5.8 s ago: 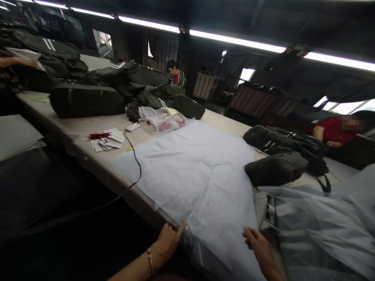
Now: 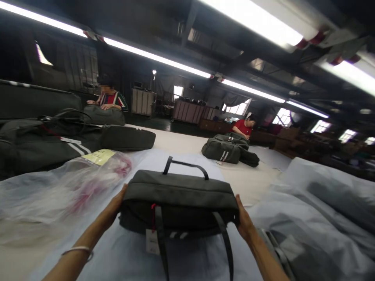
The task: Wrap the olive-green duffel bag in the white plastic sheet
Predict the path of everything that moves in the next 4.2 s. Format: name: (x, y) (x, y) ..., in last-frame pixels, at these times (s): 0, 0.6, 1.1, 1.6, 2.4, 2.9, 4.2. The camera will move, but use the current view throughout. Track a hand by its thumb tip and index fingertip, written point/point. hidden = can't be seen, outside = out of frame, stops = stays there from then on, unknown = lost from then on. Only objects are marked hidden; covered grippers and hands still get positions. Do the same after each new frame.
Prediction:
olive-green duffel bag: (179, 205) (174, 233) (175, 250) (176, 267) (184, 242) (189, 227) (161, 246)
left hand: (126, 187)/(134, 191) (118, 208)/(123, 215) (114, 219)/(119, 221) (103, 239)/(108, 224) unknown
right hand: (234, 198)/(224, 199) (232, 212)/(225, 216) (236, 221)/(228, 227) (249, 241)/(247, 235) unknown

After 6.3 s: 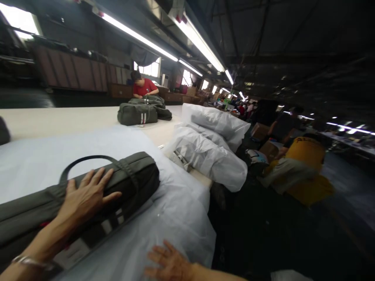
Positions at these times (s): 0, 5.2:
olive-green duffel bag: (79, 211) (51, 177)
white plastic sheet: (123, 230) (72, 147)
left hand: (114, 191)/(110, 173) (20, 165)/(36, 138)
right hand: outside/(144, 273) (107, 143)/(112, 144)

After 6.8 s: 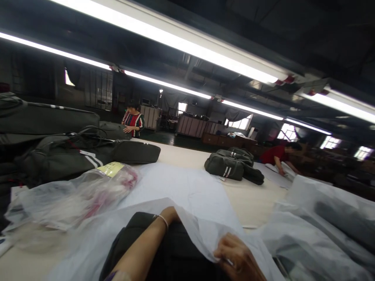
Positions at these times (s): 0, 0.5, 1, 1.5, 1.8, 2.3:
olive-green duffel bag: hidden outside outside outside outside (171, 274)
white plastic sheet: (190, 219) (179, 238) (173, 259) (172, 256) (193, 256) (183, 266)
right hand: (225, 259)/(218, 262) (223, 276)/outside (233, 279)/outside outside outside outside

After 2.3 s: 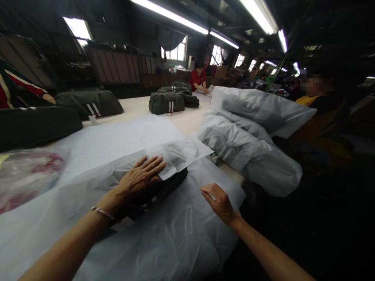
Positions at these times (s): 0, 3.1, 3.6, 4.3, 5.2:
olive-green duffel bag: (138, 191) (138, 213) (133, 195) (144, 188) (150, 183)
white plastic sheet: (135, 183) (112, 207) (123, 191) (132, 184) (128, 171)
left hand: (158, 177)/(165, 164) outside outside (124, 177)/(122, 162) (128, 143)/(131, 145)
right hand: (204, 194)/(200, 191) (160, 148)/(163, 144) (159, 146)/(162, 144) (159, 142)/(162, 144) (153, 149)/(155, 149)

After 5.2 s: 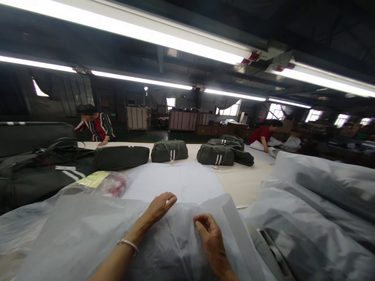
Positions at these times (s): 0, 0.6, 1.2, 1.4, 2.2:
white plastic sheet: (164, 238) (168, 240) (188, 247) (210, 243) (210, 233)
left hand: (174, 199)/(176, 200) (191, 200)/(188, 207) (195, 206)/(190, 214) stops
right hand: (196, 221)/(198, 220) (208, 219)/(207, 216) outside/(262, 268) outside/(259, 279) (247, 222)/(245, 227)

